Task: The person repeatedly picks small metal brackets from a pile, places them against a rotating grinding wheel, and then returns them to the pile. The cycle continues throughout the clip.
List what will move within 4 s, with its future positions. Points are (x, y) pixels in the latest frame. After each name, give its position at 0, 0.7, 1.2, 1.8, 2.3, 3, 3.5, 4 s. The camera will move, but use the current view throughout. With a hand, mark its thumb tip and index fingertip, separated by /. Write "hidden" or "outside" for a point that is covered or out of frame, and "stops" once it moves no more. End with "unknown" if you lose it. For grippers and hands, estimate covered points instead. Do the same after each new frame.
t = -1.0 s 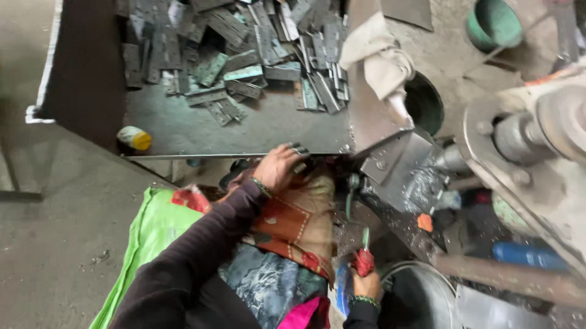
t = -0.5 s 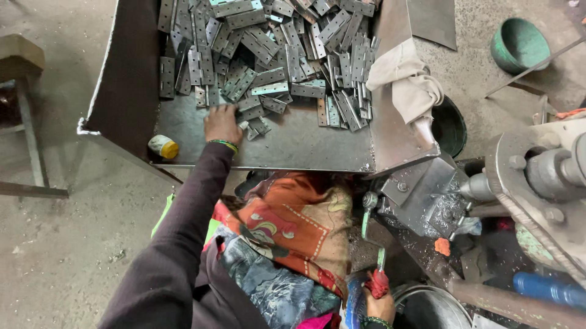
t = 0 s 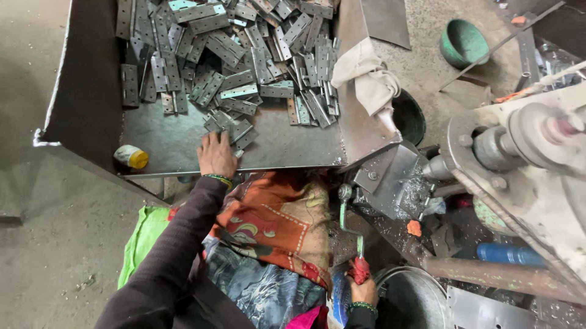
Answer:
steel hinge: (240, 136) (245, 142) (242, 148) (381, 203) (383, 199) (388, 192) stops
metal lever with red cloth-wrapped handle: hidden hidden (355, 269) (353, 274) (367, 275) (365, 278) (362, 277) (352, 277)
left hand: (232, 156)/(226, 134) (233, 152)/(228, 129) (228, 149)/(225, 140) (364, 201)/(362, 198) (373, 215)/(383, 193) (375, 206)/(381, 193) (373, 199)/(385, 186) (372, 199)/(380, 189)

